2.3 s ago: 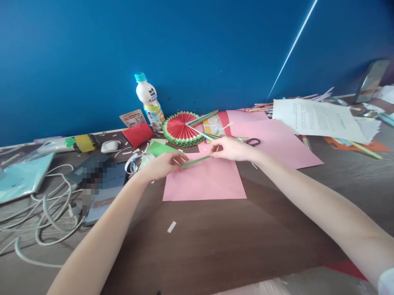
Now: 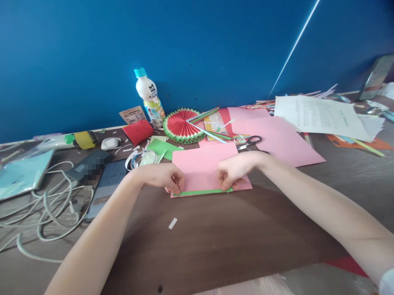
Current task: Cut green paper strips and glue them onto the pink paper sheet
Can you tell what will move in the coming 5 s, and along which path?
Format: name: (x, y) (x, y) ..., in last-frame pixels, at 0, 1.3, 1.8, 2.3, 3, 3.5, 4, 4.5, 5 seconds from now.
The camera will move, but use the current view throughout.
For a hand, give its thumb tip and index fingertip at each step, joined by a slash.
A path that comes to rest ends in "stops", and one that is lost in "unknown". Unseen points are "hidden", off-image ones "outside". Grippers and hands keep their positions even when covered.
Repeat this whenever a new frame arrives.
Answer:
left hand: (178, 195)/(178, 195) (176, 196)/(176, 193) (174, 196)/(176, 193) (175, 195)/(176, 193) (175, 195)/(175, 193) (174, 195)/(174, 193) (176, 196)/(172, 191) stops

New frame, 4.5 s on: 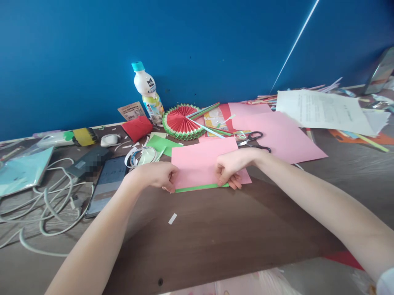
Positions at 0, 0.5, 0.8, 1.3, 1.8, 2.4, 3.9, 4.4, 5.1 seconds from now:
left hand: (173, 192)/(170, 187) (173, 192)/(169, 186) (173, 192)/(170, 186) (173, 192)/(169, 186) (173, 192)/(169, 186) (173, 192)/(169, 186) (198, 189)/(197, 193) (199, 189)/(196, 193) (178, 193)/(176, 201)
right hand: (219, 189)/(226, 186) (221, 189)/(227, 186) (221, 189)/(227, 187) (221, 188)/(227, 185) (221, 187)/(227, 185) (219, 186)/(232, 181) (208, 184)/(227, 177) (221, 186)/(232, 175) (217, 187)/(234, 177)

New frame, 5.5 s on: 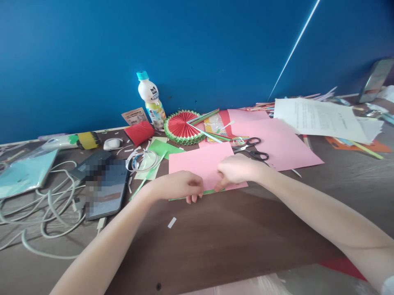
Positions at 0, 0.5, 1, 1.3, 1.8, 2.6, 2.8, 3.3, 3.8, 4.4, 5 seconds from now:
pink paper sheet: (204, 170) (198, 173) stops
long green paper strip: (205, 193) (198, 197) (187, 199) stops
green paper strip with white tape backing: (139, 188) (139, 188) hidden hidden hidden hidden hidden (146, 178) (143, 182) (144, 180) (172, 180)
left hand: (198, 192)/(198, 200) (197, 197)/(192, 202) (187, 170)/(186, 173) (189, 181)/(191, 163) (188, 182)/(190, 163) (189, 181)/(191, 163) (187, 178)/(190, 162) (155, 151)/(159, 153) (164, 157)/(161, 158) (162, 160)/(160, 159) (190, 162)/(189, 164)
right hand: (214, 192)/(230, 183) (215, 186)/(225, 185) (242, 140)/(243, 143) (237, 134)/(233, 136) (217, 133)/(217, 131) (223, 131)/(219, 132) (221, 138)/(220, 136) (220, 136)/(222, 136) (217, 131)/(217, 132) (211, 133)/(212, 137) (189, 155)/(193, 158)

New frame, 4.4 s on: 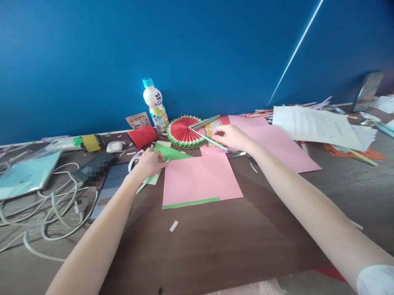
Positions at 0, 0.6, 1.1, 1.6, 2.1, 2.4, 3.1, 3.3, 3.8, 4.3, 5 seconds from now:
green paper strip with white tape backing: (147, 183) (176, 183) (187, 164) (185, 163) (187, 160) (188, 165) (224, 190) (227, 192) (226, 196) (225, 195) (188, 164)
black-handled scissors: (241, 154) (241, 154) (241, 154) (241, 154) (241, 154) (247, 152) (250, 152) (261, 149) (258, 141) (240, 157) (219, 163)
left hand: (165, 163)/(162, 162) (193, 166)/(192, 168) (194, 164)/(192, 169) (193, 160)/(192, 165) (191, 160)/(192, 164) (194, 164)/(194, 169) (217, 191)/(223, 189) (217, 194)/(221, 191) (214, 196)/(220, 192) (214, 196)/(218, 193) (192, 159)/(195, 163)
right hand: (213, 138)/(214, 141) (192, 159)/(196, 162) (200, 147)/(205, 150) (200, 146)/(198, 150) (223, 147)/(219, 149) (262, 148)/(253, 147) (264, 149)/(256, 149) (269, 147)/(263, 148) (254, 140)/(245, 136) (243, 154)/(232, 164) (227, 167)/(213, 167)

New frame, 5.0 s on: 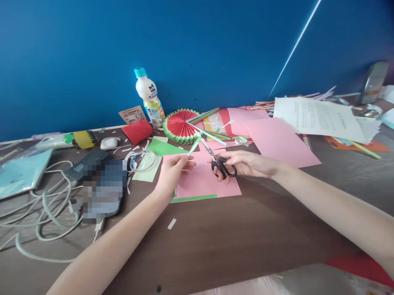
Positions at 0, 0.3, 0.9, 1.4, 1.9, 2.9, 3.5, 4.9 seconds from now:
green paper strip with white tape backing: (185, 161) (172, 155) (178, 150) (195, 158) (196, 158) (196, 160) (182, 188) (159, 174)
black-handled scissors: (216, 161) (209, 165) (212, 165) (212, 167) (211, 168) (210, 169) (211, 167) (218, 152)
left hand: (189, 156)/(193, 159) (178, 149)/(180, 151) (181, 148)/(185, 152) (197, 156)/(202, 163) (199, 157)/(203, 165) (200, 157)/(203, 168) (201, 160)/(203, 167) (195, 169)/(199, 169)
right hand: (226, 163)/(211, 163) (220, 170)/(203, 168) (211, 177)/(209, 170) (210, 178)/(206, 173) (209, 179)/(207, 176) (208, 180)/(211, 179) (209, 179)/(213, 178) (221, 162)/(215, 148)

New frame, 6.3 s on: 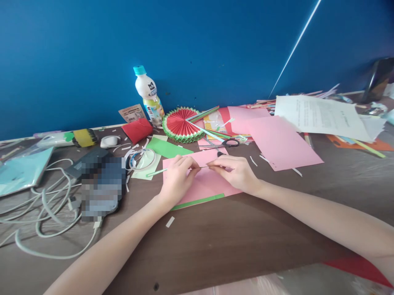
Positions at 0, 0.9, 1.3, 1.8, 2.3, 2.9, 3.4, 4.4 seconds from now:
short green paper strip: (204, 167) (203, 164) (204, 164) (206, 171) (207, 174) (206, 168) (200, 162) (219, 180)
small white tape backing strip: hidden hidden hidden hidden hidden (213, 162) (239, 142) hidden
left hand: (197, 168)/(196, 172) (190, 161)/(194, 161) (194, 164)/(191, 163) (203, 172)/(200, 170) (203, 174)/(203, 173) (201, 171)/(197, 169) (193, 164)/(191, 161) (204, 174)/(212, 174)
right hand: (212, 167)/(206, 169) (214, 165)/(216, 170) (221, 159)/(218, 158) (212, 171)/(207, 172) (211, 173)/(208, 176) (218, 161)/(214, 163) (238, 132)/(241, 141) (229, 185)/(231, 183)

